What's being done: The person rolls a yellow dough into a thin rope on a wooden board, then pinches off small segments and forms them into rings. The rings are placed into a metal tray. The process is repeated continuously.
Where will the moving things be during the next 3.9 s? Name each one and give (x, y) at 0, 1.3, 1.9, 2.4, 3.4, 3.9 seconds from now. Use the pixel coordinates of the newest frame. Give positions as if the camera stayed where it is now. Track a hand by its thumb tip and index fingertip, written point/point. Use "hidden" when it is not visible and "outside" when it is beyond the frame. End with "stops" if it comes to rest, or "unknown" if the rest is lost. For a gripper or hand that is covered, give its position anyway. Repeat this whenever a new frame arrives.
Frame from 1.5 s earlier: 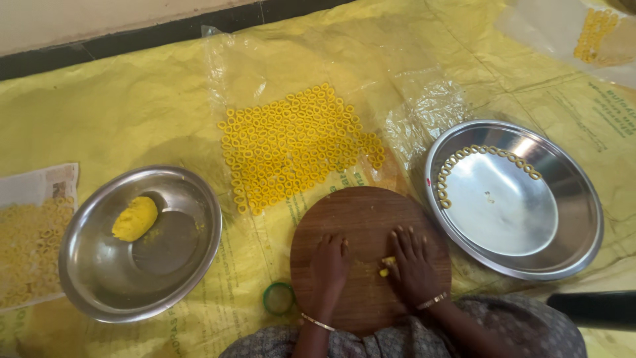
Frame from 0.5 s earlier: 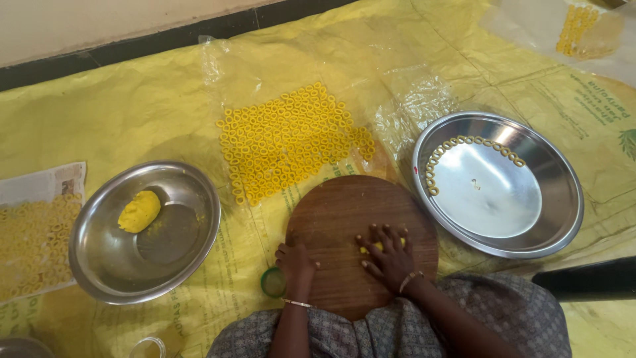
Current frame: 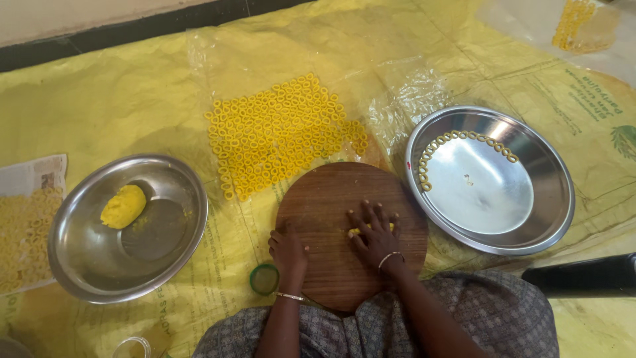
yellow dough rope: (372, 230) (363, 244) (363, 223) (375, 235) (360, 217) (362, 241)
left hand: (305, 248)/(286, 222) (308, 246)/(297, 231) (415, 323)/(411, 327) (403, 327)/(392, 323) (308, 253)/(294, 230) (302, 251)/(291, 232)
right hand: (351, 237)/(351, 212) (349, 271)/(338, 249) (372, 235)/(363, 218) (368, 238)/(374, 211) (334, 207)/(328, 184) (345, 259)/(338, 232)

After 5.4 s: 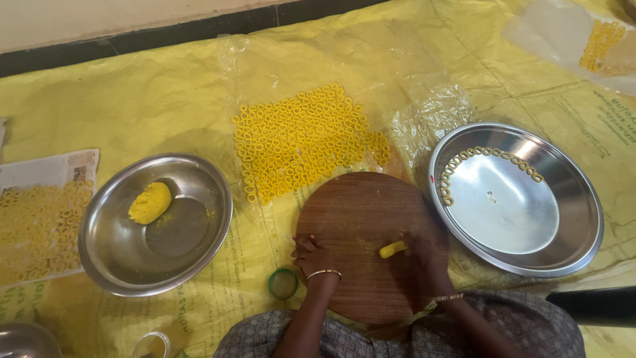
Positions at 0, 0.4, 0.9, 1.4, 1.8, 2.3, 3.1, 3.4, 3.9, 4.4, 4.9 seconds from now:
yellow dough rope: (395, 249) (376, 222) (394, 248) (375, 210) (383, 241) (382, 261) (391, 211) (393, 219) (385, 230) (379, 233) (378, 219)
left hand: (327, 263)/(310, 240) (319, 259)/(309, 242) (323, 261)/(308, 237) (323, 262)/(309, 239) (326, 260)/(309, 237) (333, 276)/(310, 234) (329, 266)/(311, 243) (331, 269)/(312, 244) (330, 264)/(311, 244) (333, 266)/(314, 245) (329, 260)/(313, 241)
right hand: (410, 251)/(404, 234) (360, 201)/(357, 179) (382, 275)/(372, 248) (347, 195)/(347, 172) (358, 261)/(354, 234) (402, 271)/(393, 252) (364, 219)/(368, 192) (356, 240)/(360, 209) (374, 238)/(371, 226) (356, 265)/(352, 236) (343, 245)/(341, 218)

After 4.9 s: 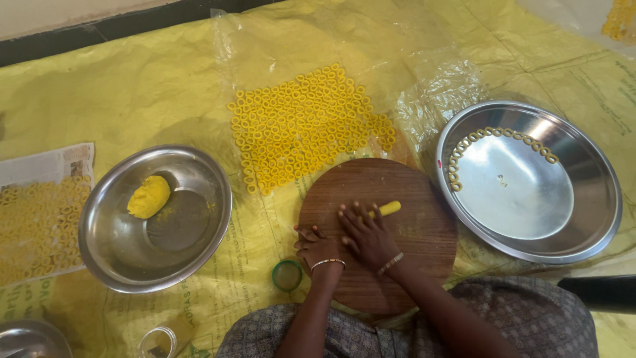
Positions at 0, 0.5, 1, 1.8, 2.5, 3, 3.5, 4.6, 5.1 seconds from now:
yellow dough rope: (380, 211) (379, 212) (380, 223) (379, 216) (378, 215) (382, 221) (383, 227) (383, 223) (380, 216)
right hand: (344, 239)/(341, 210) (344, 238)/(340, 211) (347, 259)/(343, 230) (347, 242)/(343, 215) (347, 234)/(344, 208) (352, 247)/(352, 219) (356, 262)/(356, 233) (360, 253)/(359, 224) (355, 237)/(357, 207)

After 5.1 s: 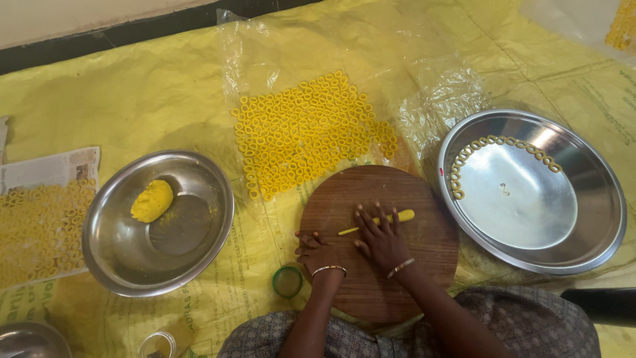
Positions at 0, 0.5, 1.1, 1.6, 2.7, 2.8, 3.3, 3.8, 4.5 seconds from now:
yellow dough rope: (381, 221) (379, 218) (383, 221) (387, 226) (389, 233) (388, 227) (390, 233) (389, 231) (383, 219)
right hand: (355, 241)/(357, 211) (356, 233)/(358, 205) (362, 234)/(364, 206) (368, 251)/(370, 221) (381, 263)/(381, 234) (377, 248)/(376, 220) (384, 263)/(383, 232) (383, 258)/(383, 228) (367, 232)/(366, 204)

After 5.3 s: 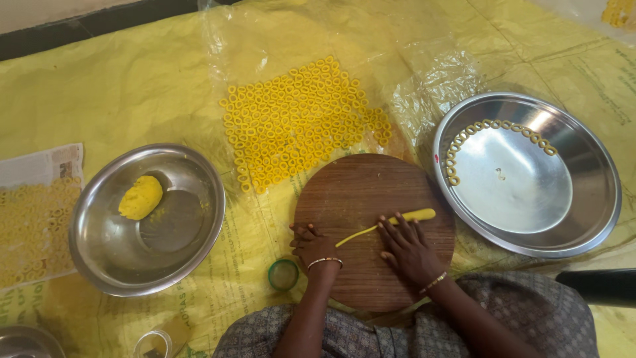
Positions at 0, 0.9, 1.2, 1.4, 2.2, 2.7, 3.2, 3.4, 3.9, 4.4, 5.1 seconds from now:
yellow dough rope: (388, 222) (383, 208) (386, 223) (385, 216) (382, 208) (390, 213) (396, 215) stops
left hand: (327, 249)/(310, 233) (327, 252)/(310, 234) (327, 253)/(313, 239) (325, 252)/(311, 236) (324, 255)/(311, 237) (336, 240)/(316, 216) (348, 231)/(345, 228) (363, 234)/(361, 233) (363, 226)/(362, 233) (363, 228)/(364, 229) (366, 232)/(363, 230)
right hand: (380, 252)/(378, 221) (372, 218)/(376, 189) (383, 251)/(385, 219) (381, 236)/(383, 205) (376, 218)/(381, 189) (426, 228)/(419, 216) (400, 240)/(394, 227) (370, 250)/(372, 235) (375, 248)/(371, 243) (378, 236)/(378, 229) (377, 235)/(374, 229)

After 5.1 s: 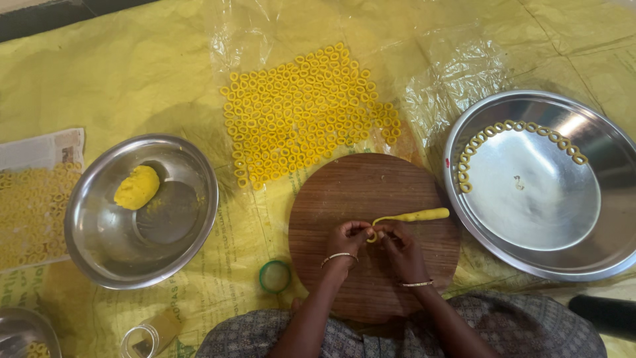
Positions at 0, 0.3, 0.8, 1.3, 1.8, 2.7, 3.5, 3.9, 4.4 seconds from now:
small yellow dough ring: hidden hidden hidden (359, 227) (372, 236) (341, 228) (331, 221) stops
left hand: (371, 230)/(370, 227) (371, 234)/(366, 223) (369, 234)/(372, 221) (358, 221)/(358, 218) (369, 227)/(370, 229) (340, 226)/(326, 219) (378, 226)/(371, 222) (381, 219)/(378, 223) (382, 220)/(377, 221)
right hand: (382, 235)/(379, 228) (386, 242)/(376, 220) (383, 241)/(383, 234) (373, 247)/(372, 239) (378, 235)/(377, 230) (404, 221)/(397, 215) (403, 229)/(399, 222) (381, 245)/(389, 235) (389, 242)/(385, 235)

